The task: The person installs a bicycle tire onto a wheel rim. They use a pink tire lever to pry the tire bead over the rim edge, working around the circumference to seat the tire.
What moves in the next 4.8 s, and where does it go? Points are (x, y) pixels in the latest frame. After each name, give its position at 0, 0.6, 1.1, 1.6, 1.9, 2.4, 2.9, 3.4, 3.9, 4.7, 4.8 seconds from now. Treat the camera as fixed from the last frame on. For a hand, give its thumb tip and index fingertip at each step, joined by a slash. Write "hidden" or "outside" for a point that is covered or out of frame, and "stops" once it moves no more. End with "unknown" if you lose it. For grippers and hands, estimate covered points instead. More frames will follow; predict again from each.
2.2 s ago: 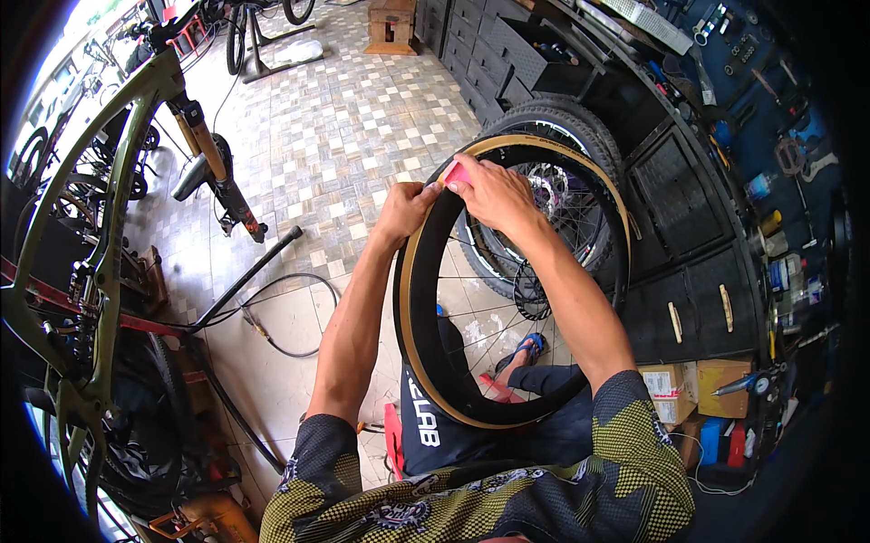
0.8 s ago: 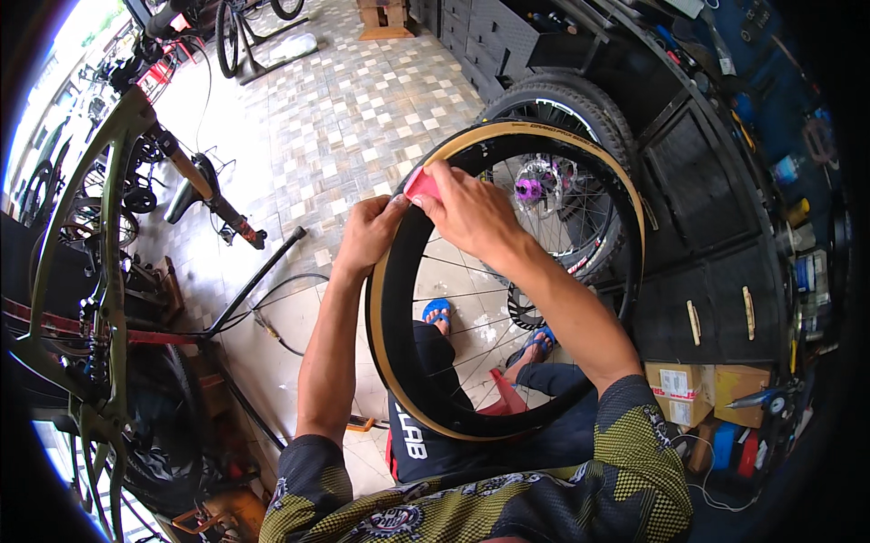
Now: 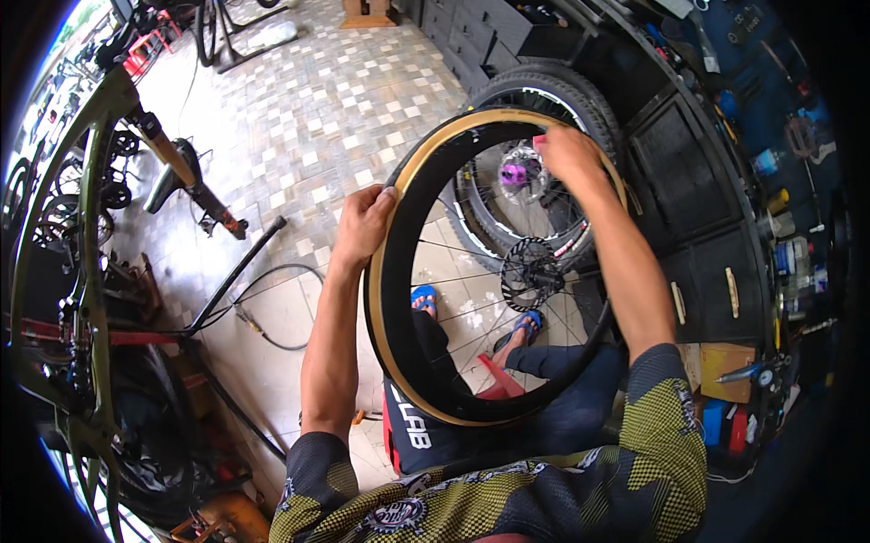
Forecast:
black bicycle wheel with tan-wall tire: (495, 269) (498, 268) (497, 270) (496, 266) (499, 265) (534, 266) (545, 269) (527, 269) (526, 271) (549, 262) (549, 262)
pink tire lever: (540, 141) (406, 204) (404, 202) (491, 116) (488, 116) (502, 121) (516, 126) (493, 120) stops
left hand: (393, 195)/(398, 210) (401, 187)/(410, 192) (400, 186)/(408, 190) (406, 190)/(411, 198) (417, 146)/(410, 145) (485, 138)/(488, 113) (480, 132)/(485, 109) (460, 126)/(459, 98) (460, 130)/(455, 98) (559, 213)/(546, 189) (596, 192)/(593, 164)
right hand: (541, 156)/(548, 145) (426, 207)/(430, 199) (413, 205)/(424, 196) (494, 118)/(503, 115) (504, 117)/(501, 117) (489, 127)/(498, 122) (704, 113)/(706, 109) (758, 201)/(762, 196) (748, 261)/(751, 253) (762, 272)/(765, 264) (737, 267)/(738, 257)

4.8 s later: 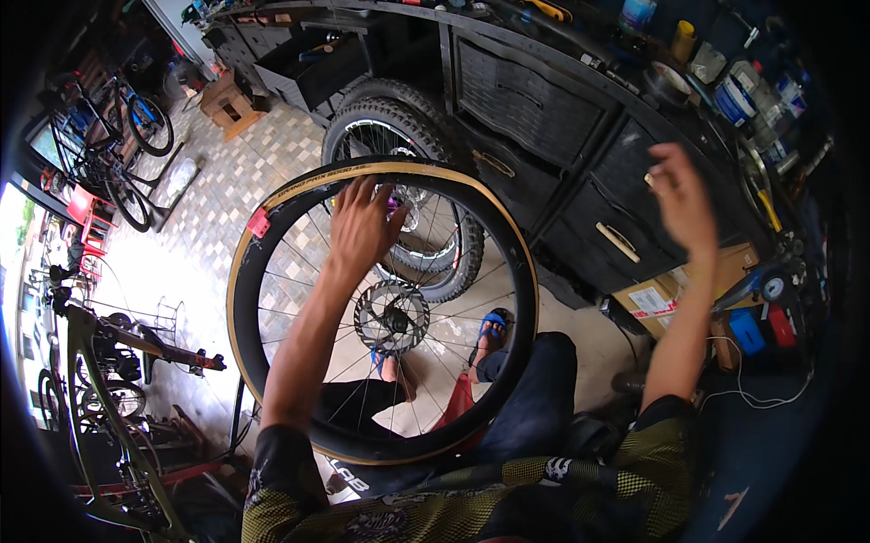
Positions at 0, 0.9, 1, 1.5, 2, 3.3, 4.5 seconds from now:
black tire lever: hidden (471, 205) (470, 206) (490, 198) (477, 189) hidden (453, 174)
left hand: (405, 207)/(390, 180) (433, 180)/(414, 162) stops
right hand: (655, 169)/(652, 153) (480, 197)/(468, 197) (479, 196)/(467, 197) (479, 196)/(485, 190) (477, 190)/(471, 181) (451, 199)/(459, 186) (448, 171)/(467, 161)

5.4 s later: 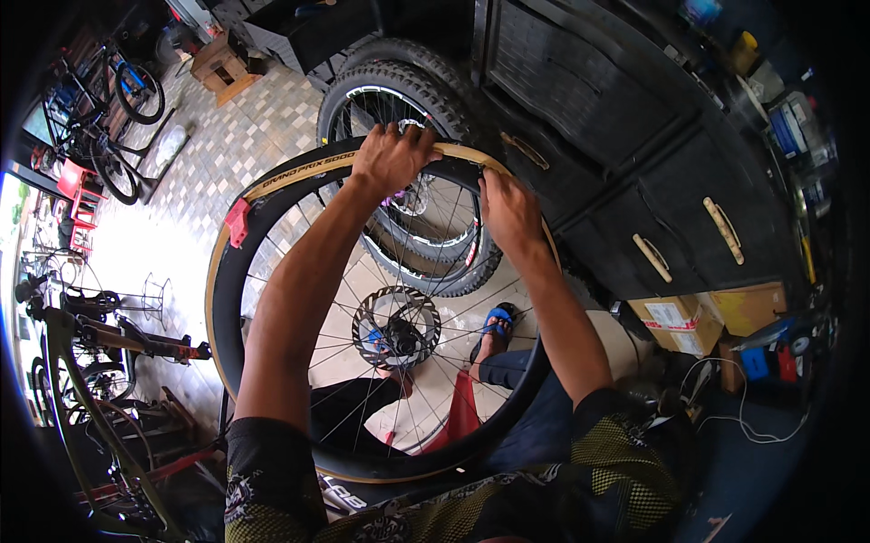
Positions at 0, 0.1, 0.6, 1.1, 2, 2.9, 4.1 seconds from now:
right hand: (482, 184)/(489, 175) (481, 185)/(488, 173) (465, 178)/(470, 167) (470, 156)/(471, 148) (463, 165)/(469, 160) (470, 144)/(474, 140) (479, 155)/(490, 149)

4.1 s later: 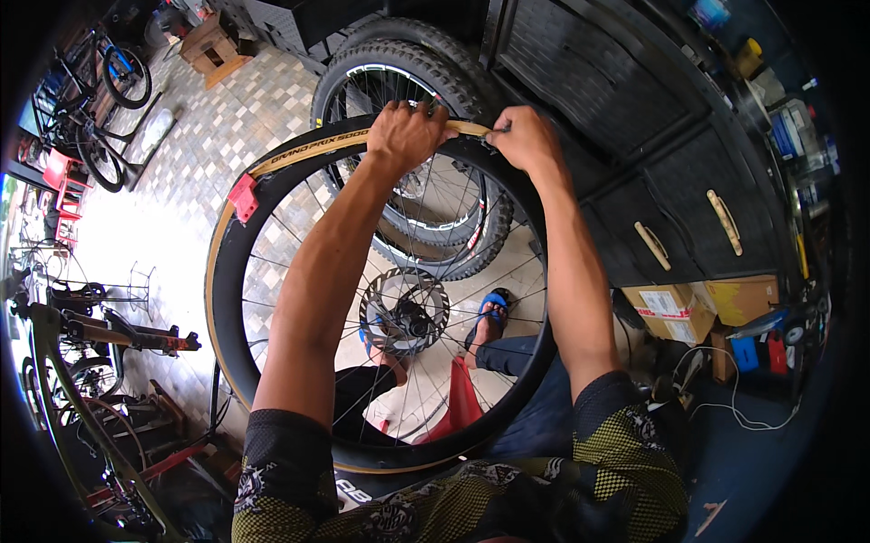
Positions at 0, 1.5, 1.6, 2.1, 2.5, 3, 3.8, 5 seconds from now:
black bicycle wheel with tan-wall tire: (383, 296) (388, 314) (388, 314) (382, 300) (388, 300) (388, 289) (365, 282) (453, 391)
left hand: (454, 132)/(438, 110) (461, 252)/(459, 215) (434, 282)/(429, 245) (238, 400)/(247, 390) (255, 400)/(265, 392) (225, 393)/(241, 384) (166, 407)/(169, 387) (748, 83)/outside
right hand: (490, 137)/(500, 131) (757, 138)/(761, 136) (759, 131)/(764, 129) (711, 189)/(714, 173) (566, 242)/(553, 251) (580, 239)/(563, 237) (649, 146)/(600, 139) (746, 193)/(713, 150)

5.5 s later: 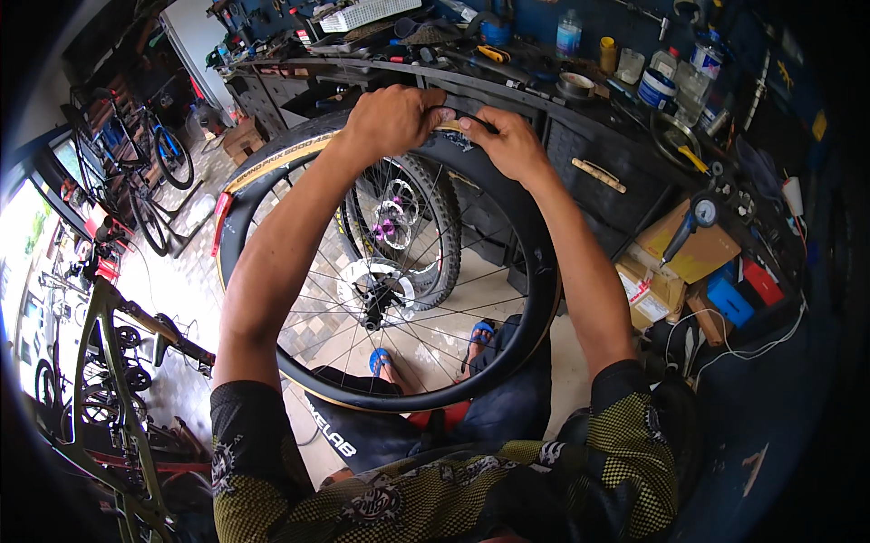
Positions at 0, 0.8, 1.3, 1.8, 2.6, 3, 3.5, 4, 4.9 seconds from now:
black bicycle wheel with tan-wall tire: (387, 258) (406, 243) (419, 270) (442, 284) (443, 291) stops
dark gray rag: (416, 29) (416, 29) (416, 29) (416, 29) (416, 29) (416, 29) (416, 29) (416, 29) outside
left hand: (447, 115)/(434, 106) (388, 133)/(354, 117) (413, 222)/(383, 213) (447, 232)/(424, 223) (405, 230)/(414, 235) (416, 268)/(458, 258) (380, 254)/(395, 246) (280, 260)/(293, 261) (315, 306)/(322, 307)
right hand: (459, 123)/(475, 135) (466, 120)/(477, 129) (463, 200)/(472, 197) (486, 222)/(493, 216) (487, 235)/(474, 222) (446, 269)/(454, 247) (409, 284)/(382, 245) (406, 63)/(405, 48) outside

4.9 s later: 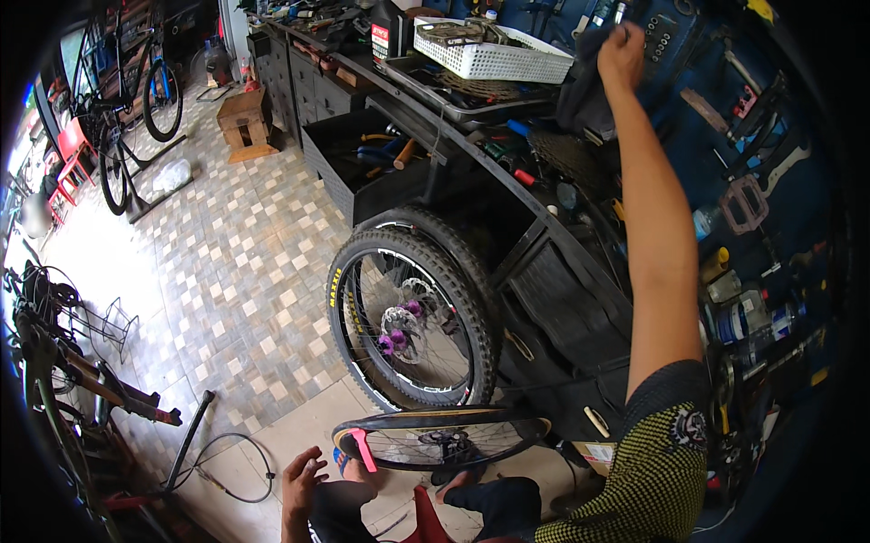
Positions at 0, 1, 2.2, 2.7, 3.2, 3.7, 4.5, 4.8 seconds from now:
dark gray rag: (587, 84) (409, 535) (424, 514) (410, 525) (415, 505) (405, 507) (434, 502) (412, 483)
left hand: (313, 459)/(316, 449) (351, 451)/(399, 420) (453, 491)/(450, 474) (379, 528)/(420, 517) (388, 511)/(414, 489) (399, 477)/(411, 459) (458, 479)/(449, 453) (426, 461)/(441, 447)
right hand: (613, 27)/(619, 28) (433, 514)/(436, 491) (456, 515)/(439, 519) (409, 525)/(411, 514) (407, 523)/(396, 494) outside/(389, 508) (482, 541)/(455, 471) (540, 509)/(456, 487)

